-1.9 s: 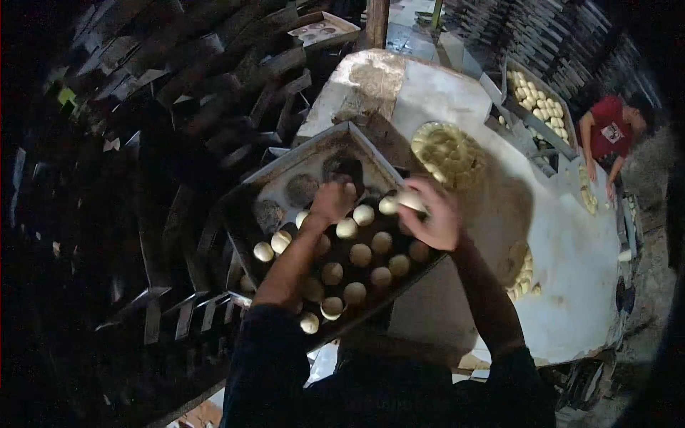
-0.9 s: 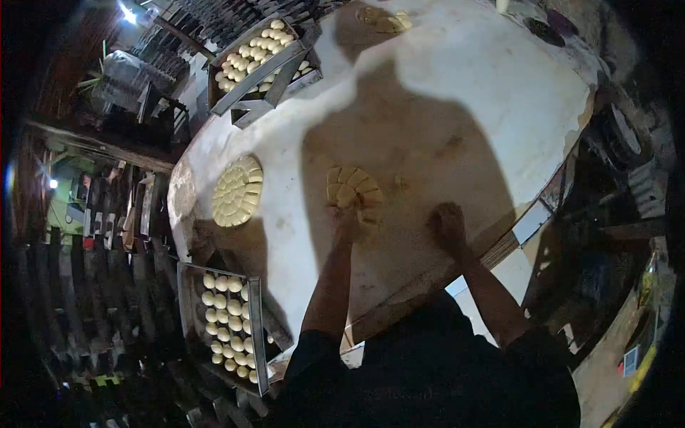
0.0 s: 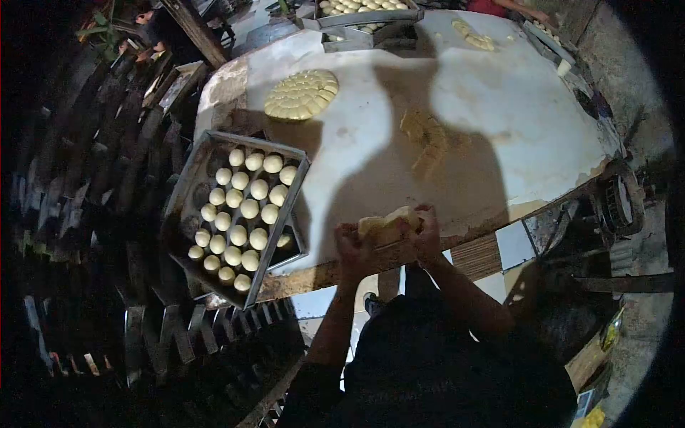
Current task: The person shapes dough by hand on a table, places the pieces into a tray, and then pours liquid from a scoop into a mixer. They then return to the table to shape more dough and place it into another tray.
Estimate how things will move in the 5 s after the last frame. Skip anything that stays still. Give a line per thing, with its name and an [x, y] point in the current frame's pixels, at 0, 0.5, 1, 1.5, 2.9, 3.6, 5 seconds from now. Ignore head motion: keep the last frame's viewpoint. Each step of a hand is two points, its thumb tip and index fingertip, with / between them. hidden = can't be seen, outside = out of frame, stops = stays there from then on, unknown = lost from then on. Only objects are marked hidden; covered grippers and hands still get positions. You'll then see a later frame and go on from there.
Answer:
pale dough ball: [371, 227] [358, 183] [369, 180] [378, 182] [179, 234] stops
pale dough ball: [405, 219] [476, 161] [467, 161] [466, 161] hidden hidden [188, 240]
pale dough ball: hidden hidden hidden hidden hidden [371, 209] [362, 188]
left hand: [367, 232]/[357, 227] [393, 179]/[376, 171] [389, 173]/[380, 170] [392, 180]/[386, 170] [413, 158]/[402, 150] [398, 198]/[387, 193] [395, 166]/[384, 165]
right hand: [405, 218]/[413, 207] [461, 165]/[469, 155] [458, 155]/[461, 149] [457, 154]/[459, 154] [455, 166]/[459, 170] [419, 188]/[419, 177] [457, 163]/[461, 153]

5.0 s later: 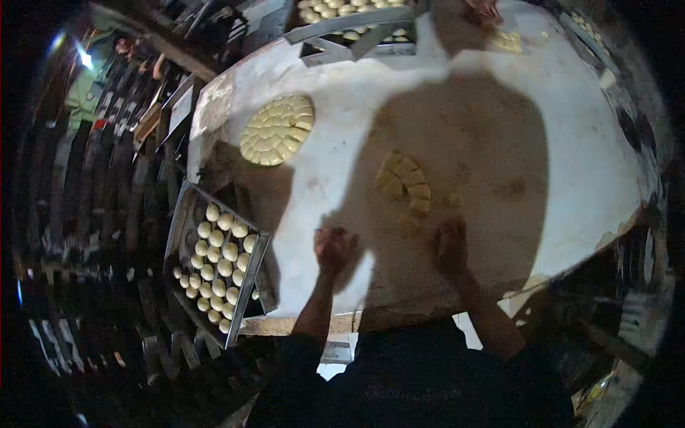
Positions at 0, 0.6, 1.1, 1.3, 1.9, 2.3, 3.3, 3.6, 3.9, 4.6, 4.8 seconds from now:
pale dough ball: [335, 242] [364, 262] [193, 253] [180, 270] hidden hidden [180, 259] stops
pale dough ball: [449, 238] [462, 255] [204, 254] [178, 261] hidden hidden [188, 265] stops
pale dough ball: hidden hidden hidden hidden hidden [385, 190] [314, 277] [350, 260] [322, 245] [373, 267] [317, 289]
pale dough ball: hidden hidden hidden hidden hidden hidden [485, 271] [442, 256] [475, 225] [469, 242] [486, 245]
left hand: [356, 239]/[346, 235] [349, 274]/[351, 263] [180, 265]/[177, 257] [156, 280]/[143, 271] [381, 199]/[370, 186] [396, 191]/[375, 186] [319, 295]/[311, 285] [368, 264]/[357, 258] [341, 248]/[335, 242] [359, 275]/[357, 261] [275, 308]/[272, 287]
right hand: [436, 234]/[445, 220] [441, 252]/[448, 245] [179, 271]/[176, 254] [177, 278]/[173, 270] [432, 263]/[438, 263] [451, 267]/[454, 267] [469, 277]/[474, 266] [434, 260]/[444, 239] [461, 227]/[468, 217] [453, 234]/[458, 227] [469, 226]/[472, 229]

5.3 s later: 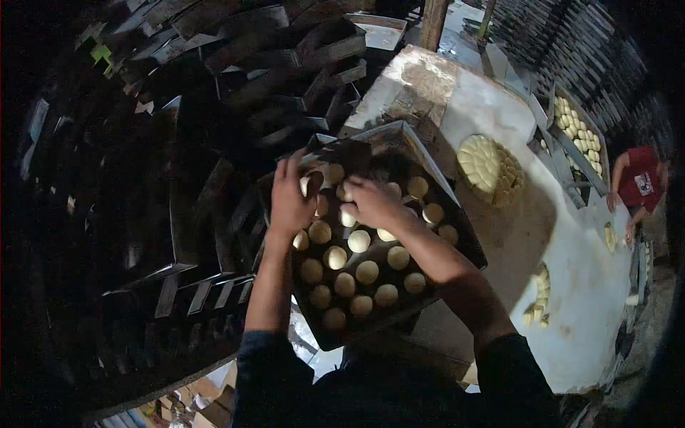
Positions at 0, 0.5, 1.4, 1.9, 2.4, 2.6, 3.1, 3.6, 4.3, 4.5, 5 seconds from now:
pale dough ball: [308, 185] [318, 180] [335, 171] [335, 171] [335, 171] [335, 171] [335, 171] [335, 171] hidden hidden hidden
pale dough ball: hidden hidden [497, 342] [458, 314] [456, 303] [493, 306] [480, 307] [363, 157] hidden hidden hidden
pale dough ball: hidden hidden [501, 349] [532, 368] [536, 350] [537, 340] [536, 344] hidden hidden hidden hidden
left hand: [316, 181]/[307, 153] [514, 321]/[514, 307] [503, 345]/[501, 334] [466, 320]/[471, 309] [466, 308]/[464, 301] [501, 307]/[500, 301] [484, 315]/[489, 307] [372, 176]/[377, 162] [297, 353]/[283, 344] [355, 391]/[347, 382] outside
right hand: [345, 207]/[345, 188] [532, 322]/[532, 324] [509, 354]/[502, 342] [528, 362]/[534, 359] [529, 346]/[534, 339] [532, 337]/[538, 329] [534, 335]/[539, 333] [504, 262]/[507, 248] [443, 320]/[447, 317] [372, 382]/[377, 376] outside

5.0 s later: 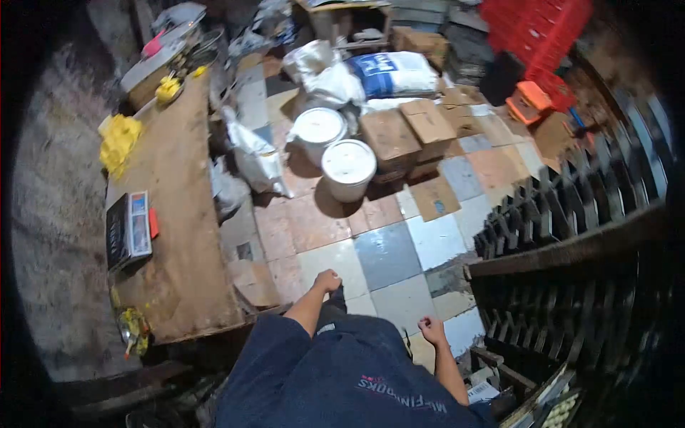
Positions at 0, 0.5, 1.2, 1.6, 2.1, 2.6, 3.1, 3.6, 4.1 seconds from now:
pink plastic scoop: [153, 46] [153, 46] [153, 46] [153, 46] [153, 46] [153, 46] [151, 53] [179, 30] [205, 26]
left hand: [340, 280]/[335, 276] [280, 212]/[277, 217] [242, 103]/[240, 111] [233, 73]/[233, 79] [223, 70]/[225, 72] [227, 69]/[228, 72] [237, 66]/[235, 68] [233, 57]/[235, 58] [235, 50]/[236, 53]
right hand: [420, 322]/[422, 322] [398, 235]/[398, 241] [294, 45]/[295, 48] [292, 55]/[292, 58] [236, 6]/[238, 7] [160, 29]/[161, 29] [154, 36]/[161, 35] [182, 15]/[187, 15] [207, 14]/[208, 16]

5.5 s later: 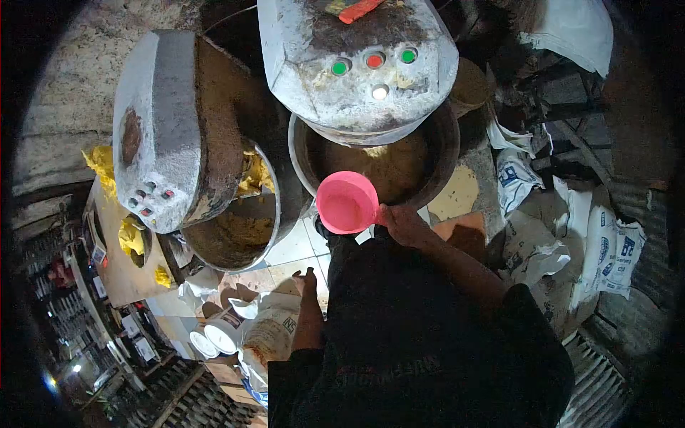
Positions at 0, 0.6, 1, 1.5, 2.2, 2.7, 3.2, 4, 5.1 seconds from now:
pink plastic scoop: [348, 202] [349, 200] [347, 201] [347, 204] [346, 207] [343, 209] [343, 210] [334, 209] [130, 113]
left hand: [313, 268]/[299, 271] [312, 267]/[298, 269] [312, 265]/[299, 268] [314, 266]/[300, 269] [313, 267]/[300, 269] [313, 266]/[299, 268] [315, 265]/[301, 268] [306, 270]/[295, 274] [258, 360]/[261, 356]
right hand: [383, 208]/[386, 220] [384, 205]/[391, 217] [382, 205]/[388, 217] [381, 208]/[383, 219] [381, 209]/[381, 220] [379, 214]/[379, 215] [376, 210]/[380, 220] [367, 216]/[369, 212] [106, 142]/[123, 144]

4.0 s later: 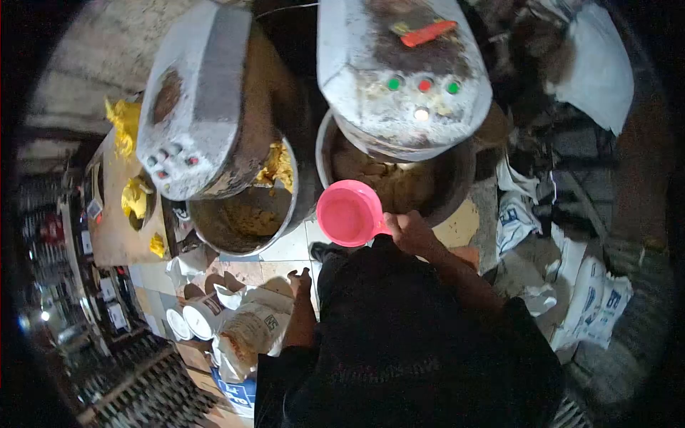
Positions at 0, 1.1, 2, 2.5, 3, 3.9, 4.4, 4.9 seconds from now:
pink plastic scoop: [351, 213] [143, 105] hidden hidden hidden hidden hidden hidden
left hand: [307, 269]/[294, 271] [235, 350]/[239, 347] [200, 320]/[204, 318] [171, 336]/[178, 336] [148, 322]/[153, 321] [90, 310]/[91, 310] [77, 291]/[79, 292] [83, 297]/[86, 299]
right hand: [386, 223]/[388, 220] [148, 90]/[165, 97] [78, 252]/[79, 249] [80, 280]/[79, 280] [73, 279]/[73, 278] [85, 266]/[86, 265] [72, 281]/[73, 279] [74, 285]/[75, 284]

